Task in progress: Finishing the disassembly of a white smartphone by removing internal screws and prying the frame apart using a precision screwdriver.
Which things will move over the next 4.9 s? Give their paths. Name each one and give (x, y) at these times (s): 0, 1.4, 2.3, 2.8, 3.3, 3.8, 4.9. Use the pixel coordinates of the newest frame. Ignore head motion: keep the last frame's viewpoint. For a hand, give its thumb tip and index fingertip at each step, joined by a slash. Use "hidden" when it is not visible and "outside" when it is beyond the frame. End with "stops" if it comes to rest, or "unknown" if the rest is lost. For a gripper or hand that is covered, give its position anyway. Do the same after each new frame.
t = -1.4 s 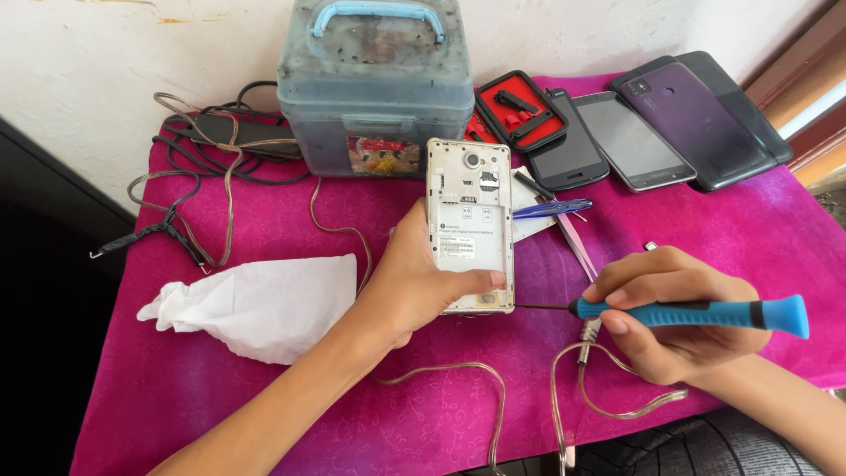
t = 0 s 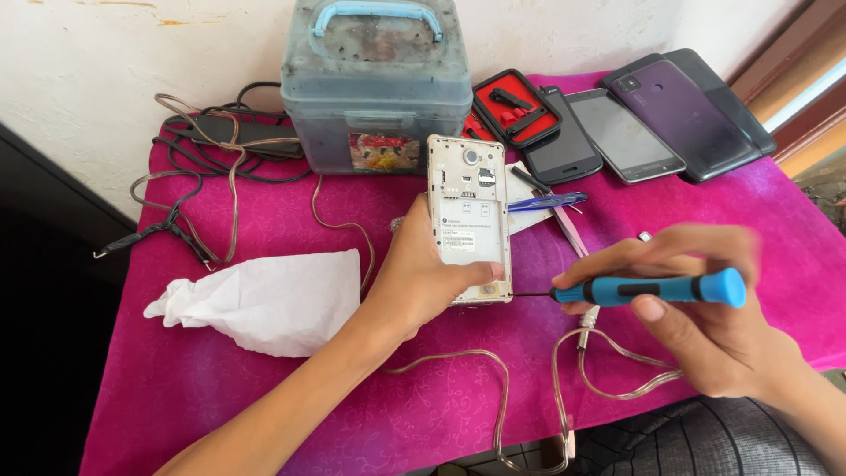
blue precision screwdriver: (637, 291) (611, 313) (610, 322) (614, 330) (603, 331) (607, 326) (611, 316)
left hand: (503, 275)/(465, 201) (498, 271)/(468, 211) (497, 271)/(471, 211) (499, 272)/(472, 210) (496, 268)/(484, 211) (494, 269)/(486, 205) (493, 270)/(488, 202)
right hand: (651, 303)/(653, 269) (602, 343)/(645, 328) (589, 359)/(587, 292) (598, 357)/(583, 311) (587, 352)/(582, 330) (589, 346)/(582, 325) (580, 353)/(576, 305)

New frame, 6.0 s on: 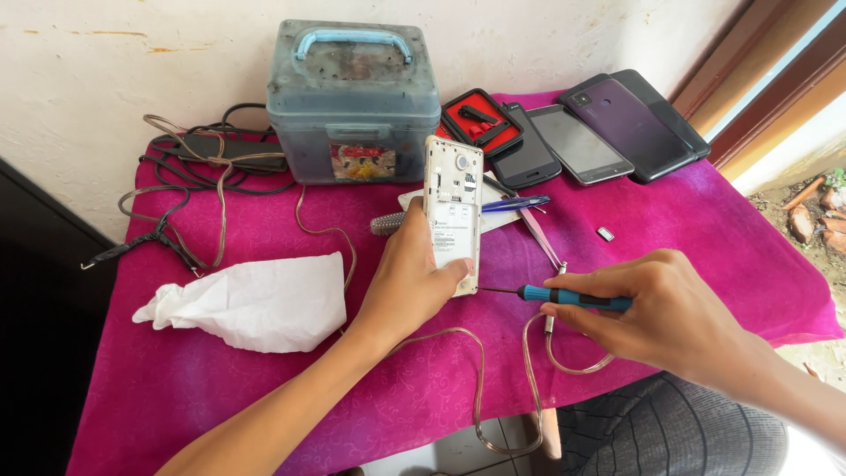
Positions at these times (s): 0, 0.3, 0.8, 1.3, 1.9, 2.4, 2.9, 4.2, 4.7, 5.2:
white smartphone with back cover removed: (453, 216) (455, 215) (454, 221) (457, 228) (457, 230) (459, 232) (469, 242) (481, 248) stops
blue precision screwdriver: (571, 297) (572, 297) (637, 178) outside outside outside (590, 109) (566, 171) (581, 171) (566, 184)
left hand: (468, 264)/(453, 210) (471, 263)/(454, 203) (473, 267)/(452, 214) (477, 270)/(456, 219) (474, 274)/(453, 228) (477, 277)/(453, 222) (476, 232)/(468, 216) (487, 245)/(484, 255) (483, 248)/(478, 259) (478, 248)/(474, 259)
right hand: (551, 318)/(546, 282) (553, 315)/(549, 280) (629, 212)/(624, 166) outside outside outside (610, 82)/(595, 91) (586, 145)/(573, 147) (601, 152)/(588, 151) (587, 167)/(578, 163)

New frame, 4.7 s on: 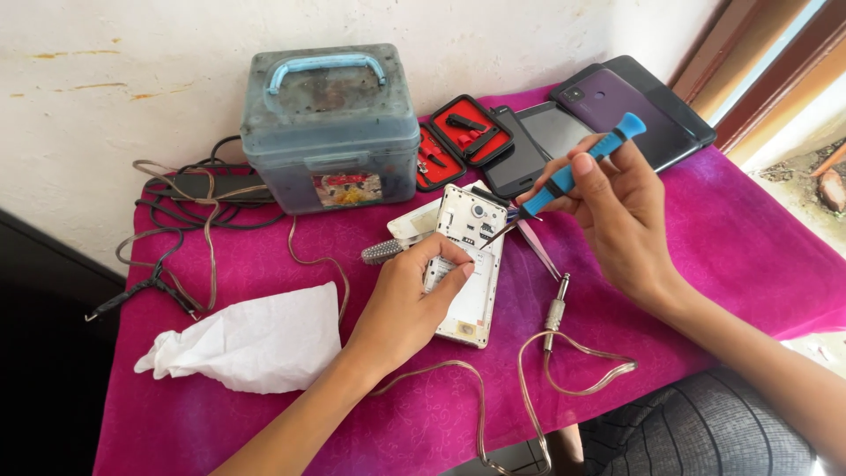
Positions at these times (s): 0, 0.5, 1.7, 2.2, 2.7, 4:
white smartphone with back cover removed: (467, 266) (466, 265) (464, 265) (464, 265) (464, 265) (482, 273)
blue precision screwdriver: (563, 181) (551, 194) (549, 203) (562, 214) (531, 269) (571, 214)
left hand: (470, 266)/(467, 278) (466, 266)/(463, 278) (465, 267)/(462, 278) (440, 236)/(476, 247) (442, 277)/(481, 240) (475, 343)/(472, 238)
right hand: (582, 160)/(569, 159) (570, 176)/(561, 171) (559, 198)/(560, 181) (579, 207)/(569, 188) (538, 276)/(540, 252) (584, 202)/(581, 188)

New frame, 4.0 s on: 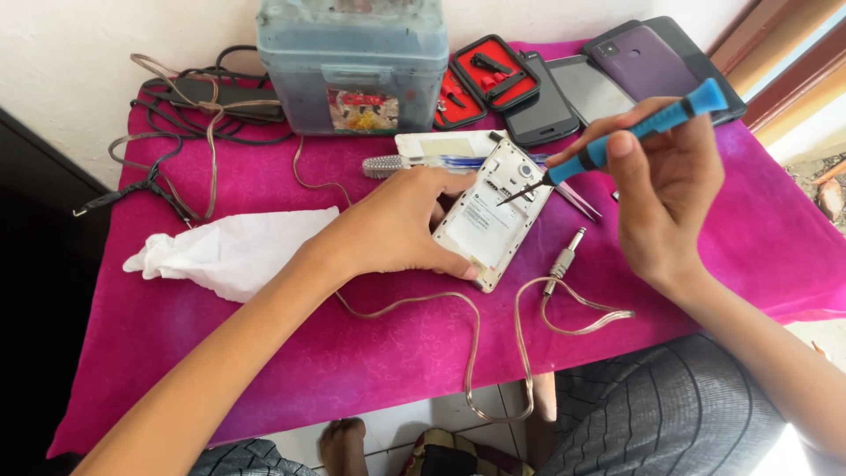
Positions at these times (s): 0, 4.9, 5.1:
white smartphone with back cover removed: (494, 214) (506, 248) (506, 248)
blue precision screwdriver: (604, 149) outside outside
right hand: (622, 136)/(619, 123) (401, 12)/(386, 5) (334, 22)/(319, 23)

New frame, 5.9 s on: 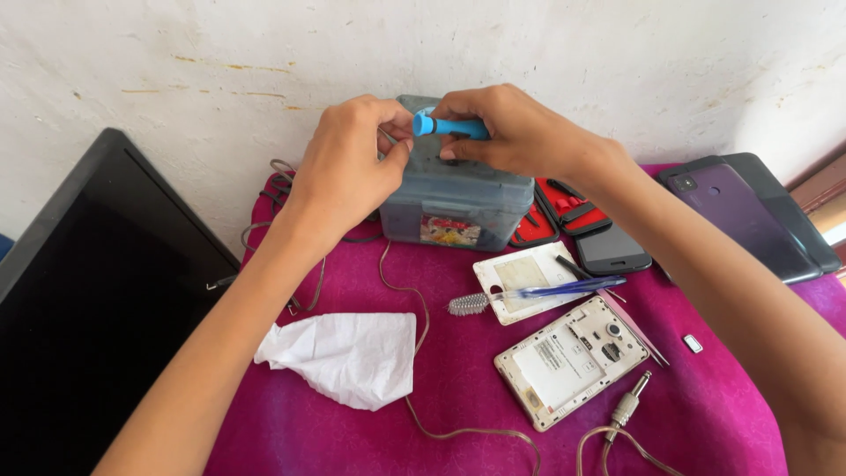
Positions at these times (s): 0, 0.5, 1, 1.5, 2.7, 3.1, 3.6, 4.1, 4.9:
blue precision screwdriver: (469, 128) (461, 125) (534, 95) (673, 172) (680, 327) (683, 326) (679, 329) stops
left hand: (403, 142)/(421, 138) (395, 137)/(410, 134) (460, 106)/(474, 117) (564, 196)/(577, 198) (534, 312)/(538, 317) stops
right hand: (440, 154)/(441, 141) (430, 157)/(430, 150) (470, 110)/(490, 42) (567, 193)/(594, 110) (703, 334)/(679, 311) (710, 334)/(682, 308) (702, 335)/(675, 314) (704, 335)/(677, 315) (698, 340)/(674, 320)

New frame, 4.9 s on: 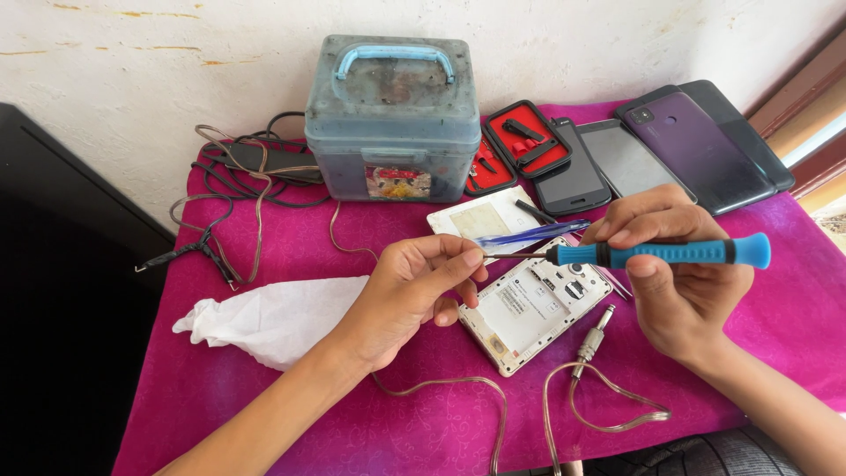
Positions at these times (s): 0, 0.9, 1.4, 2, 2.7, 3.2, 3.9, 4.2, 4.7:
white smartphone with back cover removed: (535, 308) (535, 308) (531, 307) (538, 305) (539, 301) (541, 290) (519, 266) stops
blue precision screwdriver: (624, 254) (623, 256) (584, 249) (613, 243) (644, 241) (644, 256) (625, 288) (616, 295) (611, 299)
left hand: (480, 258)/(485, 264) (456, 234)/(474, 249) (499, 346)/(451, 305) (512, 362)/(461, 300) (512, 385)/(453, 313) (500, 318)/(480, 285) (494, 288)/(471, 283) stops
right hand: (642, 257)/(620, 243) (634, 253)/(603, 242) (594, 237)/(563, 245) (642, 220)/(600, 229) (685, 212)/(634, 222) (698, 235)/(644, 236) (664, 298)/(628, 268) (645, 312)/(619, 279) (635, 316)/(613, 283)

